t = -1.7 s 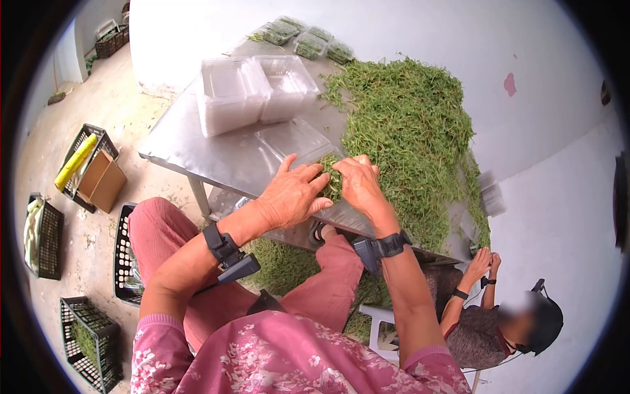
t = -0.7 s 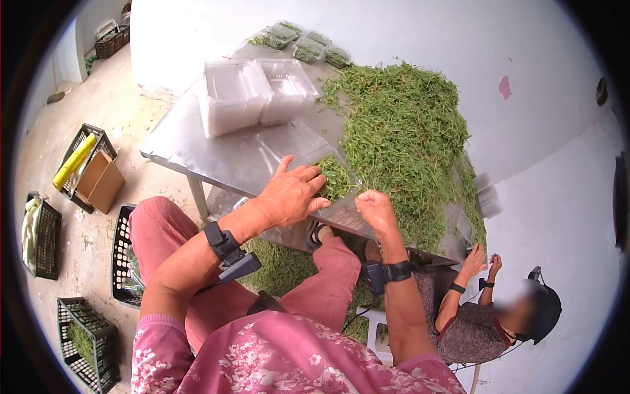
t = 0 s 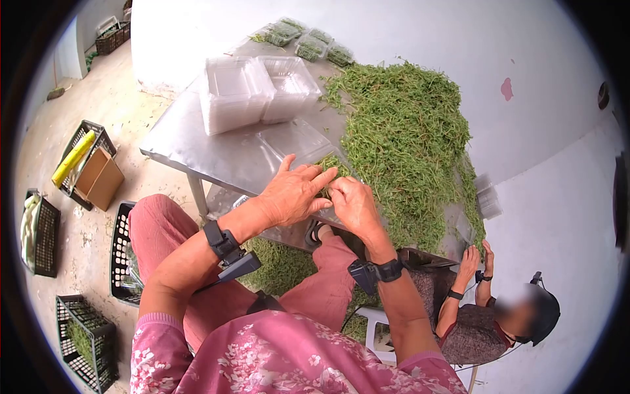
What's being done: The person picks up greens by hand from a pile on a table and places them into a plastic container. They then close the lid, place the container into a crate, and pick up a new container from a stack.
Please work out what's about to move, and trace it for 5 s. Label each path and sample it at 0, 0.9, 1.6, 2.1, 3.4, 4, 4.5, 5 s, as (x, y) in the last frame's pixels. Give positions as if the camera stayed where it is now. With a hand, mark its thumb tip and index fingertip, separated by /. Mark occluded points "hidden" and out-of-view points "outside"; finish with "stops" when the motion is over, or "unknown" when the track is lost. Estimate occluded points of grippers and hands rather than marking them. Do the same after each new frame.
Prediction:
left hand: (328, 207)/(331, 170) (329, 222)/(330, 192) (329, 222)/(328, 194) (330, 221)/(329, 192) (271, 163)/(265, 161) (281, 160)/(275, 167) (264, 136)/(263, 144) (273, 137)/(271, 142)
right hand: (333, 189)/(333, 187) (344, 161)/(349, 164) (359, 152)/(361, 157) (375, 152)/(374, 157) (317, 186)/(319, 174) (318, 185)/(314, 178) (316, 192)/(311, 185) (326, 193)/(318, 184)

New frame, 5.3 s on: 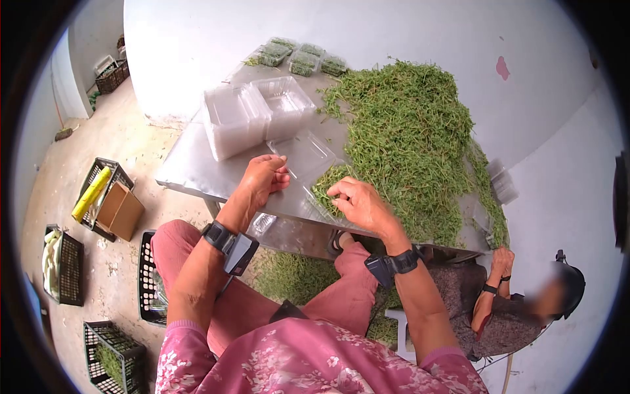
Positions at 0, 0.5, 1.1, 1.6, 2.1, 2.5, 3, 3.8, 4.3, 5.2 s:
clear plastic clamshell container with greens: (322, 174) (327, 176) (354, 192) (354, 195) (348, 194) (343, 223) (345, 279) (335, 305) stops
left hand: (284, 157)/(283, 162) (299, 168)/(297, 171) (320, 195)/(328, 181) (329, 216)/(336, 196) (328, 205)/(324, 195) (335, 248)/(332, 248) (331, 245)/(325, 250) (329, 277)/(317, 282) stops
right hand: (339, 200)/(332, 192) (351, 199)/(349, 191) (394, 193)/(394, 188) (364, 209)/(362, 208) (360, 212)/(361, 208) (372, 235)/(371, 225) (377, 278)/(371, 267) (363, 297)/(357, 288) (366, 298)/(358, 287) (365, 288)/(365, 297)

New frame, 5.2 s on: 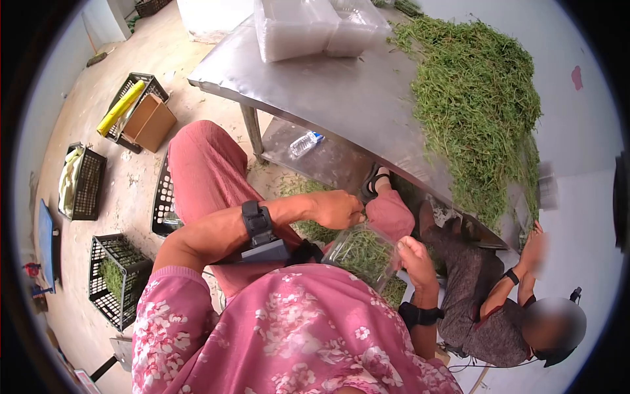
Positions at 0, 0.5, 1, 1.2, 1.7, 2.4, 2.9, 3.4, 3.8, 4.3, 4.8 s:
clear plastic clamshell container with greens: (362, 255) (361, 256) (363, 256) (362, 256) (365, 255) (366, 256) (367, 256) (377, 255) (375, 257) stops
left hand: (363, 220)/(350, 217) (358, 221)/(346, 219) (361, 220)/(343, 225) (359, 220)/(341, 226) (362, 220)/(345, 221) (359, 223)/(344, 229) (364, 222)/(348, 224) (365, 228)/(368, 224) (359, 237)/(362, 231) (355, 233)/(357, 228) (357, 230)/(361, 228)
right hand: (399, 243)/(396, 253) (396, 243)/(397, 259) (399, 242)/(395, 261) (398, 241)/(395, 260) (400, 243)/(399, 261) (401, 243)/(399, 261) (402, 243)/(401, 261) (412, 250)/(410, 262) (410, 257)/(410, 265) (407, 258)/(409, 266) (406, 255)/(411, 263)

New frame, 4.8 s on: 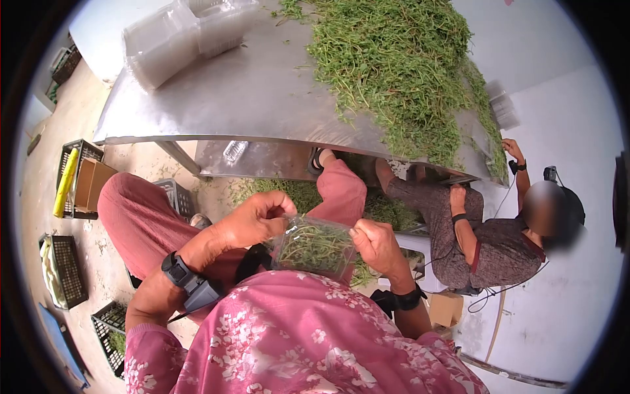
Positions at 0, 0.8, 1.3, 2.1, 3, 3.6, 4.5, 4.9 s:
left hand: (288, 224)/(291, 220) (285, 222)/(291, 222) (283, 222)/(288, 220) (292, 217)/(288, 218) (291, 215)/(286, 217) (286, 219)/(284, 217) (284, 261)/(292, 239) (283, 261)/(290, 238)

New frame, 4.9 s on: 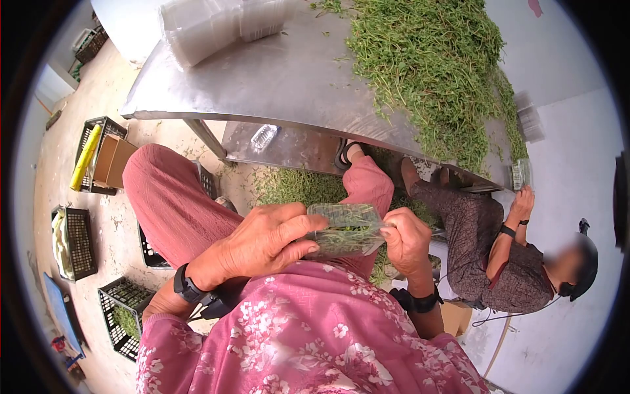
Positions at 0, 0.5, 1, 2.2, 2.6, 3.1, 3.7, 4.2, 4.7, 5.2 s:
clear plastic clamshell container with greens: (344, 230) (341, 234) (339, 233) (340, 232) (339, 236) (333, 232) (328, 236) (332, 235) (337, 231) (355, 226)
left hand: (313, 248)/(324, 225) (316, 250)/(319, 234) (313, 238)/(316, 221) (304, 219)/(310, 212) (301, 223)/(307, 212) (308, 215)/(311, 211) (302, 214)/(308, 207) (303, 215)/(306, 208) (310, 211)/(310, 203) (330, 201)/(317, 197)
right hand: (377, 226)/(389, 226) (375, 227)/(384, 228) (375, 221)/(383, 224) (373, 217)/(379, 224) (371, 218)/(379, 226) (371, 211)/(377, 219) (366, 215)/(371, 224) (368, 214)/(375, 224) (372, 208)/(377, 221) (392, 202)/(395, 214)

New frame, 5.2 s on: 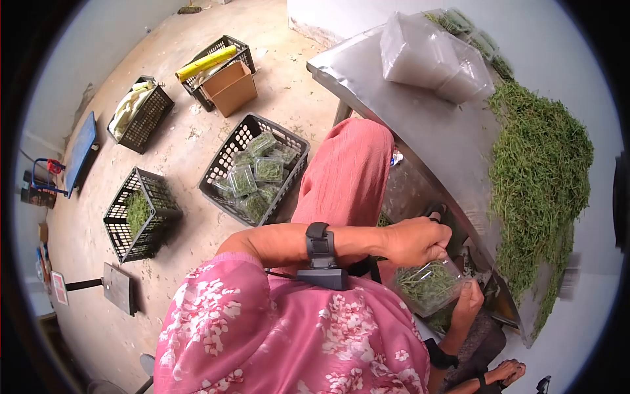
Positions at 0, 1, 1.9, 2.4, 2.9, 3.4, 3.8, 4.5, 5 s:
clear plastic clamshell container with greens: (428, 284) (246, 198) (258, 194) stops
left hand: (443, 256)/(436, 247) (233, 196)/(234, 205) (257, 187)/(255, 188) (313, 143)/(312, 154) (477, 115)/(474, 116) (441, 110)/(451, 87) (437, 109)/(443, 81) (439, 108)/(438, 72) (440, 112)/(435, 74)
right hand: (467, 282)/(461, 291) (422, 253)/(422, 258) (412, 259)/(412, 261) (436, 253)/(439, 254) (489, 177)/(490, 181) (436, 56)/(443, 44) (409, 52)/(413, 53) (409, 53)/(414, 56) (410, 61)/(410, 53)

